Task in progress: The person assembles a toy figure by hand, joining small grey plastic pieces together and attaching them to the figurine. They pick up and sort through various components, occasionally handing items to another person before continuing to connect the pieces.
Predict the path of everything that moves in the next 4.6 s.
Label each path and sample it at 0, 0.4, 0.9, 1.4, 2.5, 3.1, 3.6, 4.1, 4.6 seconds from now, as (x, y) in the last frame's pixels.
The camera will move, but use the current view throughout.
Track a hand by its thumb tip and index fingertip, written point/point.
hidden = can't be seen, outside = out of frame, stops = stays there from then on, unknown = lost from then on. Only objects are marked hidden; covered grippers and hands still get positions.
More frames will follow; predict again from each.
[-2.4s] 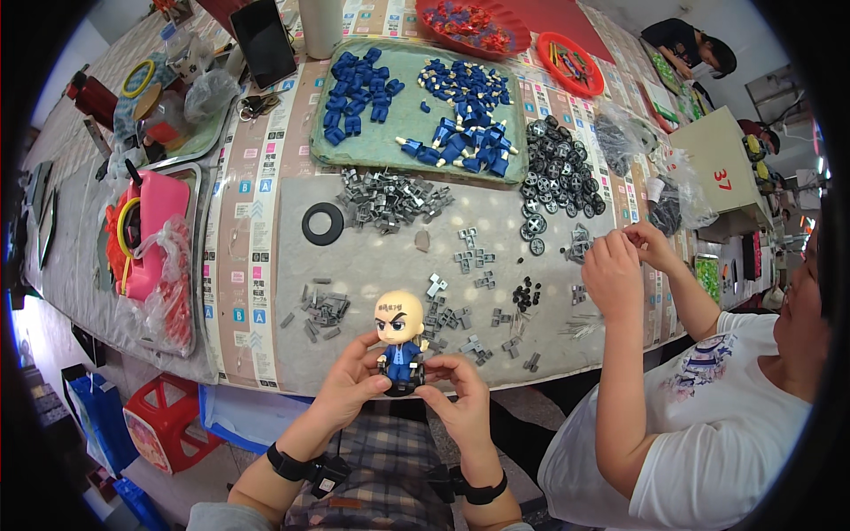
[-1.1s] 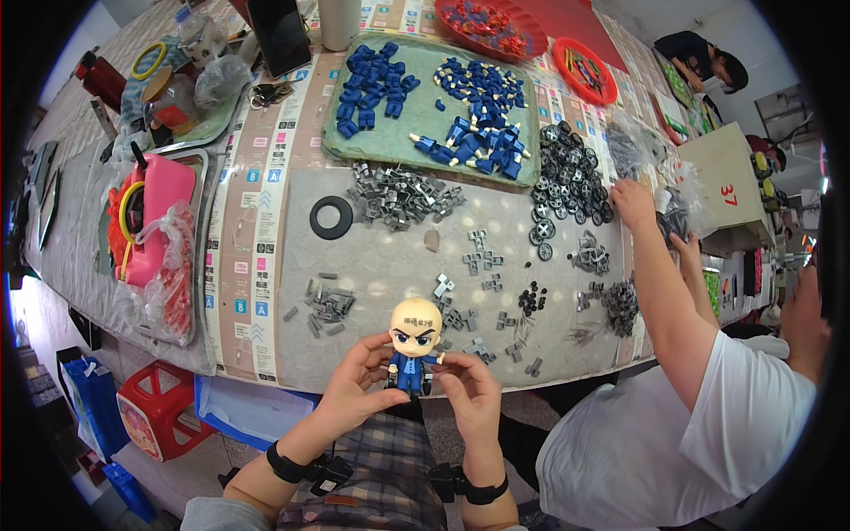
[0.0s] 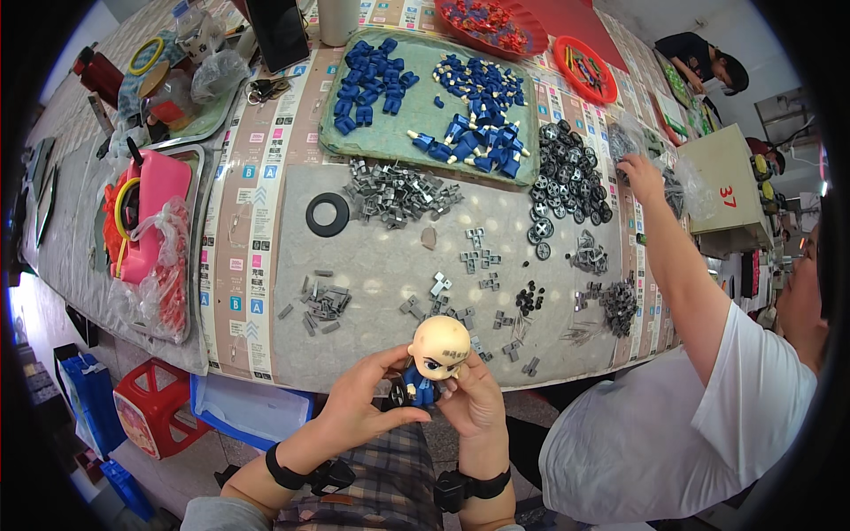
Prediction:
bald toy figurine in blue suit and wheelchair: (428, 365) (433, 368) (433, 364) (411, 348) (339, 287) (275, 220) (272, 228) (267, 227) (264, 221)
left hand: (427, 420)/(407, 347) (425, 416)/(412, 348) (421, 413)/(411, 345) (401, 396)/(391, 332) (343, 330)/(321, 273) (291, 256)/(253, 204) (289, 259)/(263, 213) (285, 257)/(267, 218) (276, 254)/(258, 214)
right hand: (461, 363)/(454, 361) (469, 376)/(463, 371) (468, 375)/(459, 373) (603, 448)/(548, 474) (622, 474)/(563, 530) (501, 384)/(461, 406) (489, 385)/(451, 401) (487, 386)/(450, 401) (471, 386)/(438, 395)

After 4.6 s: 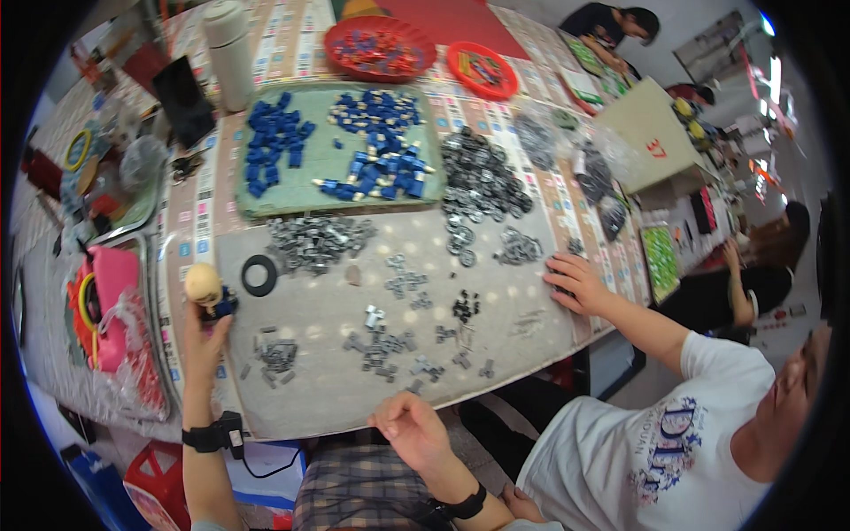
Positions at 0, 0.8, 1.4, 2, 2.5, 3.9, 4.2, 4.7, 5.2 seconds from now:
bald toy figurine in blue suit and wheelchair: (209, 292) (232, 292) (221, 298) (216, 298) (215, 297) (229, 294) (221, 294) (220, 309) (298, 348)
left hand: (226, 320)/(202, 286) (229, 316)/(222, 294) (215, 321)/(209, 300) (211, 320)/(204, 299) (207, 319)/(205, 298) (249, 324)/(212, 286) (225, 312)/(212, 291) (209, 336)/(222, 310) (313, 387)/(286, 337)
right hand: (422, 402)/(395, 417) (460, 376)/(446, 377) (493, 258)/(499, 253) (453, 280)/(459, 271) (453, 285)/(459, 283) (391, 360)/(392, 358) (343, 401)/(347, 398) (343, 407)/(345, 403) (319, 401)/(322, 369)

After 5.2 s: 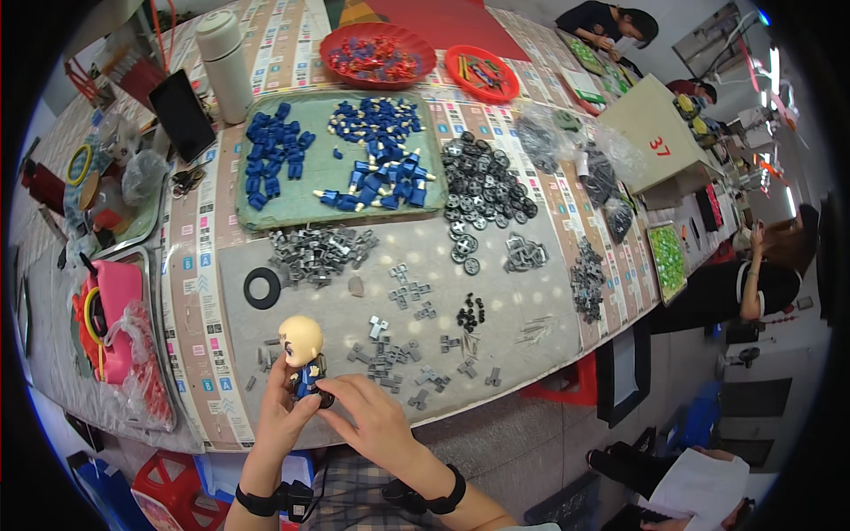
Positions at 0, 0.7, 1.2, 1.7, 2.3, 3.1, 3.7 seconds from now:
bald toy figurine in blue suit and wheelchair: (304, 360) (352, 368) (380, 371) (378, 371) (355, 364) (352, 368) (344, 357)
left hand: (320, 398)/(293, 348) (349, 417)/(326, 349) (381, 430)/(351, 353) (374, 424)/(353, 355) (321, 404)/(353, 377) (309, 410)/(350, 390) (341, 411)/(327, 351)
right hand: (326, 412)/(328, 381) (373, 417)/(375, 383) (397, 416)/(403, 383) (396, 415)/(399, 382) (373, 412)/(386, 388) (364, 414)/(365, 396) (386, 397)/(378, 381)

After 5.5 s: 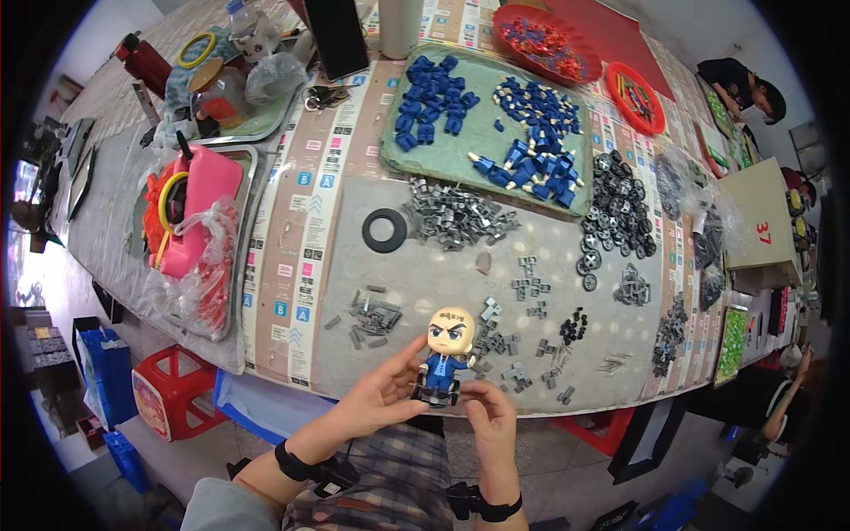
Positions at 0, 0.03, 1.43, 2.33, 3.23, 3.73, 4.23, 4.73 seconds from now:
bald toy figurine in blue suit and wheelchair: (445, 357) (440, 357) (337, 251) (329, 252) (322, 255) (333, 275) (315, 274) (300, 268)
small grey plastic piece: hidden hidden (380, 320) (391, 319) (398, 328) (402, 330) (403, 324) (392, 323)
left hand: (425, 409)/(422, 335) (420, 409)/(418, 335) (333, 301)/(313, 249) (328, 274)/(310, 242) (322, 286)/(308, 242) (339, 322)/(314, 260) (322, 318)/(304, 260) (295, 299)/(290, 258)
right hand: (466, 400)/(463, 386) (468, 400)/(464, 386) (397, 335)/(394, 325) (403, 332)/(404, 326) (402, 337)/(411, 314) (406, 342)/(409, 316) (410, 338)/(413, 318) (397, 332)/(405, 318)

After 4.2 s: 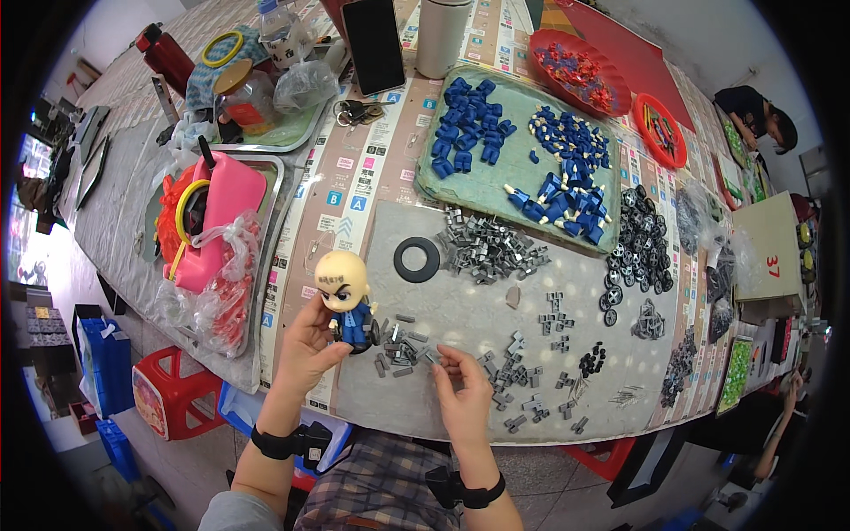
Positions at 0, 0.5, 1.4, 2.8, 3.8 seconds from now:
bald toy figurine in blue suit and wheelchair: (347, 301) (329, 293) (328, 295) (604, 483) (703, 464)
small grey plastic piece: (432, 354) (420, 352) (428, 381) hidden hidden
left hand: (354, 348)/(335, 285) (325, 326)/(318, 281) (315, 320)/(316, 285) (594, 499)/(592, 470) (704, 469)/(701, 456)
right hand: (437, 369)/(442, 349) (425, 362)/(433, 348) (431, 389)/(439, 376) (574, 518)/(590, 499) (667, 512)/(671, 501)

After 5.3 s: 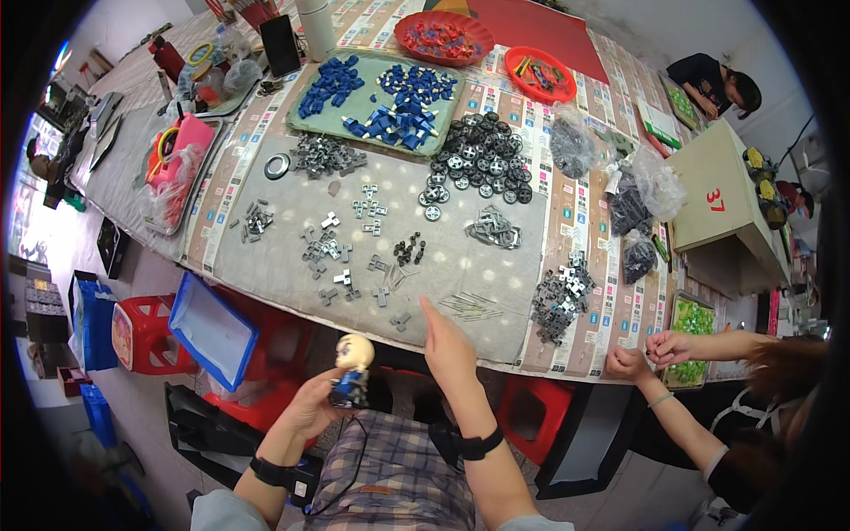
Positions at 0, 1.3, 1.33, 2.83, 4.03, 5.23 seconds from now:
bald toy figurine in blue suit and wheelchair: (352, 372) (296, 341) (295, 341) (305, 328) (307, 321) (230, 230)
left hand: (327, 383)/(353, 368) (268, 347)/(300, 339) (269, 347)/(300, 339) (274, 330)/(301, 324) (284, 329)/(308, 318) (221, 246)/(228, 228)
right hand: (430, 330)/(425, 302) (428, 320)/(419, 285) (428, 320)/(419, 285) (376, 391)/(377, 381) (353, 371)/(353, 358) (389, 330)/(399, 324)

